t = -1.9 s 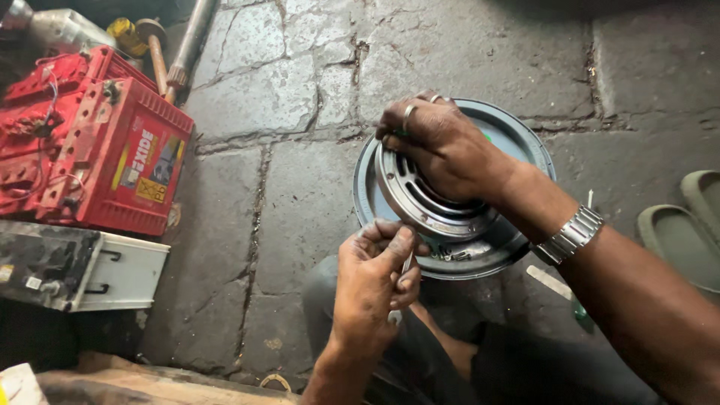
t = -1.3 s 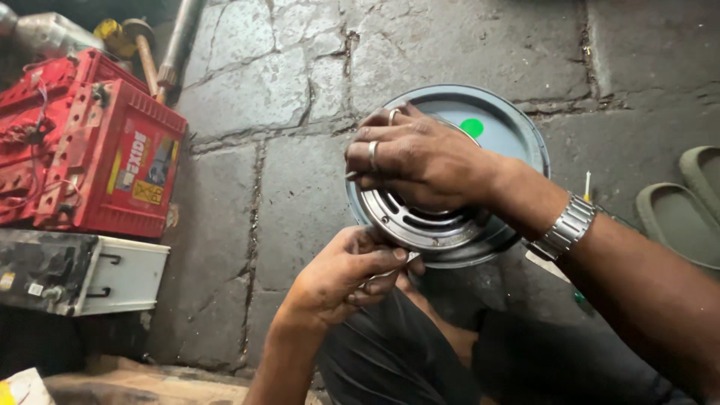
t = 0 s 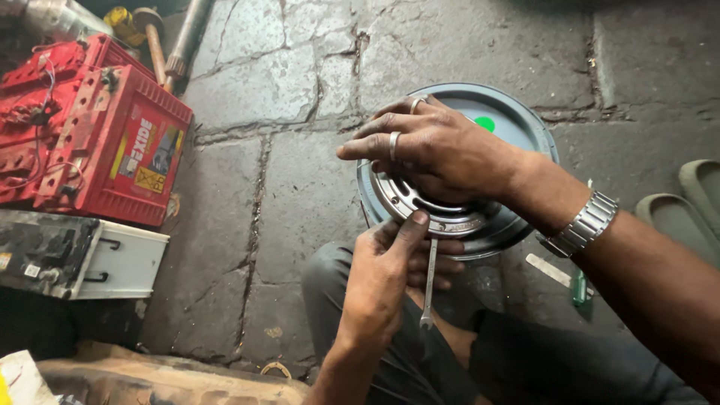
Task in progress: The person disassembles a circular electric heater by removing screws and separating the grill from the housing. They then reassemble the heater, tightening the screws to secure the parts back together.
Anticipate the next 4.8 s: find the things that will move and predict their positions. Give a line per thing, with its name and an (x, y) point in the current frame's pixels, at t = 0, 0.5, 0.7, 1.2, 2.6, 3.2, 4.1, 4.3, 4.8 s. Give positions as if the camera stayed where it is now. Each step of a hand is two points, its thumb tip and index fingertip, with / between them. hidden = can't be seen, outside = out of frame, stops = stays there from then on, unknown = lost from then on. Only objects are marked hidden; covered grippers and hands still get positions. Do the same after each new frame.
round chrome grill with backing plate: (436, 186) (443, 169) stops
small silver wrench: (430, 281) (444, 287) (448, 290) (448, 290) (450, 291) (442, 290) (445, 286) (445, 288) (451, 287)
short green-handled screwdriver: (432, 190) (496, 229) (510, 224) (499, 225) hidden (626, 230) (606, 226) stops
long yellow screwdriver with green handle: (583, 259) (583, 259) (583, 259) (583, 259) (583, 259) (583, 259) (690, 257) (716, 294) (645, 214)
left hand: (418, 211)/(440, 226) (429, 228)/(454, 233) (431, 228)/(454, 233) (432, 230)/(457, 235) (429, 228)/(458, 237) (423, 230)/(447, 246) (428, 229)/(452, 245) (429, 227)/(453, 242) (434, 227)/(456, 236)
right hand: (382, 169)/(343, 151) (507, 252)/(493, 222) (490, 242)/(486, 226) (473, 242)/(472, 224) (472, 227)/(456, 226) (605, 216)/(614, 200) (694, 269)/(718, 254) (649, 259)/(660, 236) (655, 235)/(660, 208)

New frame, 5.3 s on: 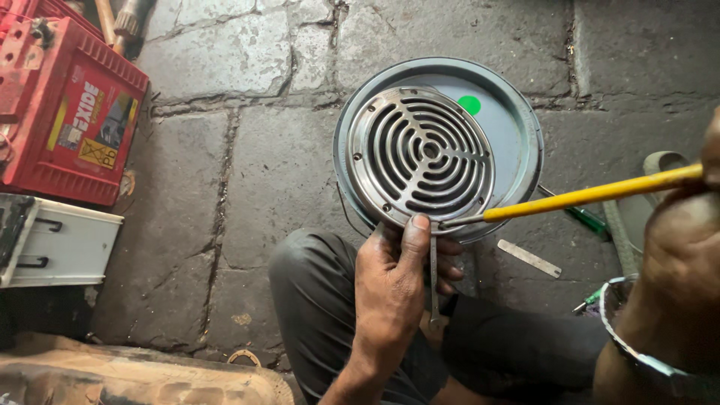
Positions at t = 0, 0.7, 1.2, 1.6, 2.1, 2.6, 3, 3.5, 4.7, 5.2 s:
small silver wrench: (434, 280) (428, 288) (421, 273) (420, 271) (422, 279) (420, 285) (423, 285) (423, 286) (430, 286) (431, 286)
left hand: (419, 217)/(440, 230) (412, 226)/(439, 246) (410, 219)/(433, 241) (412, 217)/(436, 232) (417, 213)/(440, 229) stops
right hand: (633, 186)/(635, 157) (651, 110)/(649, 80) (662, 76)/(659, 50) (681, 65)/(673, 39) outside/(706, 31) outside outside outside outside outside

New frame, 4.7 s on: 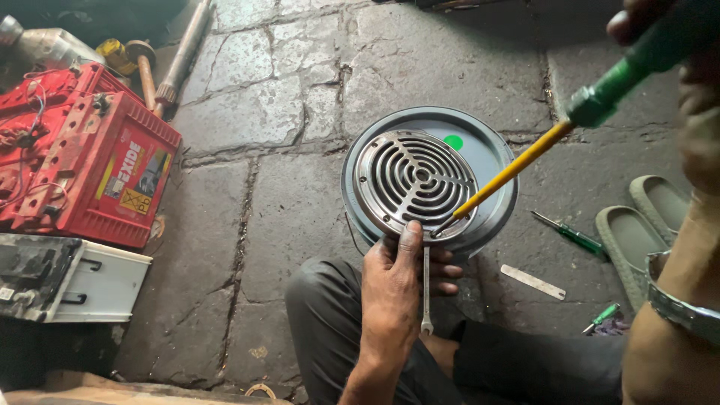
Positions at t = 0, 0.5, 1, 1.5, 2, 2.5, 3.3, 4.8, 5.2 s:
round chrome grill with backing plate: (419, 180) (419, 181) (419, 180) (417, 175) (417, 181) (407, 185) (403, 197) (412, 183) (414, 184)
small silver wrench: (426, 289) (427, 290) (426, 288) (425, 282) (392, 278) (348, 255) (410, 296) (421, 287) (421, 287)
long yellow screwdriver with green handle: (560, 130) (571, 142) (572, 140) (555, 102) (555, 163) (414, 238) (516, 289) (519, 251) (496, 241)
left hand: (411, 226)/(433, 237) (409, 225)/(433, 238) (408, 224)/(432, 236) (407, 213)/(431, 228) (396, 221)/(411, 242) (354, 213)/(376, 226) (395, 255)/(419, 256) (404, 238)/(430, 245) (398, 239)/(427, 244)
right hand: (653, 41)/(637, 35) (665, 35)/(648, 29) (677, 31)/(656, 28) (687, 11)/(662, 13) (677, 34)/(652, 31) (503, 238)/(503, 209) (657, 316)/(616, 286) (660, 267)/(641, 258) (649, 201)/(572, 168)

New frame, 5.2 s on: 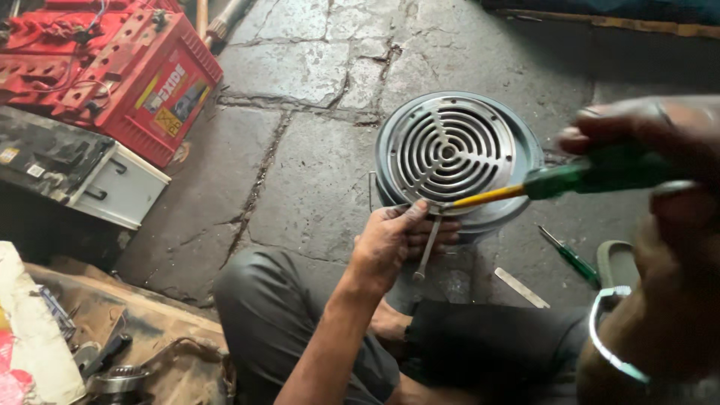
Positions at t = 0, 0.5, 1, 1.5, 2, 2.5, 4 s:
round chrome grill with backing plate: (448, 153) (442, 151) (444, 134) (460, 109) (443, 80) (442, 78) (439, 72)
small silver wrench: (429, 247) (428, 245) (418, 225) (401, 176) (394, 156) (397, 153) (400, 152)
long yellow screwdriver with green handle: (524, 190) (529, 196) (550, 185) (537, 108) (506, 57) (487, 88) (478, 59)
left hand: (420, 199)/(444, 212) (418, 199)/(440, 213) (419, 183)/(433, 187) (431, 131)/(440, 141) (428, 99)/(438, 110) (429, 100)/(440, 108) (413, 110)/(424, 122)
right hand: (670, 166)/(609, 138) outside/(652, 144) outside/(687, 144) (676, 42)/(652, 61) outside (527, 36)/outside (552, 55)/outside

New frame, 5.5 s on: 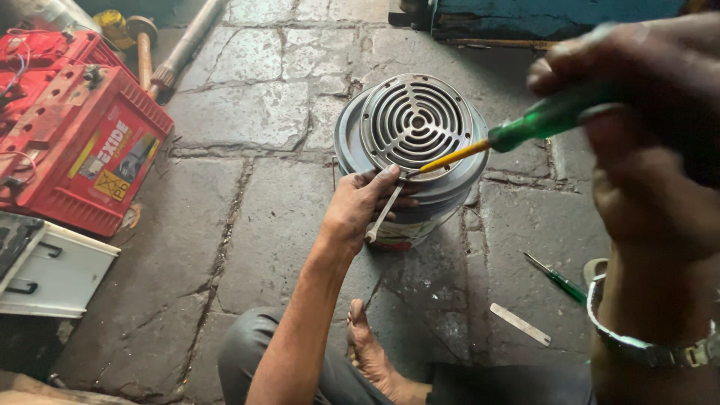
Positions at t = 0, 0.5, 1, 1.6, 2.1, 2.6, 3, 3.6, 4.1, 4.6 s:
long yellow screwdriver with green handle: (489, 143) (489, 140) (502, 137) (504, 136) (496, 124) (499, 157) (500, 163) (499, 177) (540, 182) (490, 301)
right hand: (589, 122)/(598, 54) (608, 121)/(621, 38) (594, 115)/(614, 51) (591, 120)/(642, 27) (608, 99)/(600, 46) (595, 137)/(608, 93) (580, 175)/(616, 113) (588, 222)/(596, 178) (605, 220)/(596, 181) (445, 260)/(434, 254)

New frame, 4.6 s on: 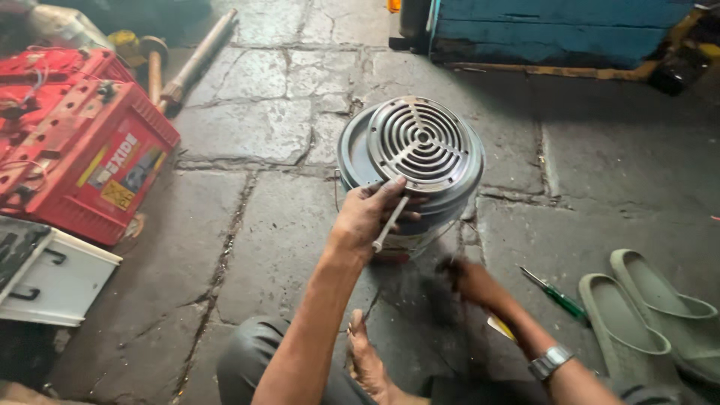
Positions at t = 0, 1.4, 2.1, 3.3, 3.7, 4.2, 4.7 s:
round chrome grill with backing plate: (421, 141) (418, 126) (418, 126) (415, 168) (414, 165) stops
black round housing: hidden (410, 154) (410, 154) (425, 149) (419, 151) (369, 124) (475, 323)
long yellow screwdriver with green handle: (486, 313) (482, 337) (482, 337) (482, 337) (482, 337) (482, 337) hidden
left hand: (402, 177)/(414, 186) (403, 184)/(408, 168) (369, 164)/(371, 157) (439, 198)/(408, 112) (445, 176)/(428, 114) (357, 115)/(359, 95) (423, 315)/(450, 305)
right hand: (442, 272)/(432, 266) (490, 217)/(481, 206) (490, 209)/(487, 195) (471, 111)/(456, 120) (450, 129)/(455, 150) (497, 143)/(482, 145) (533, 329)/(507, 323)

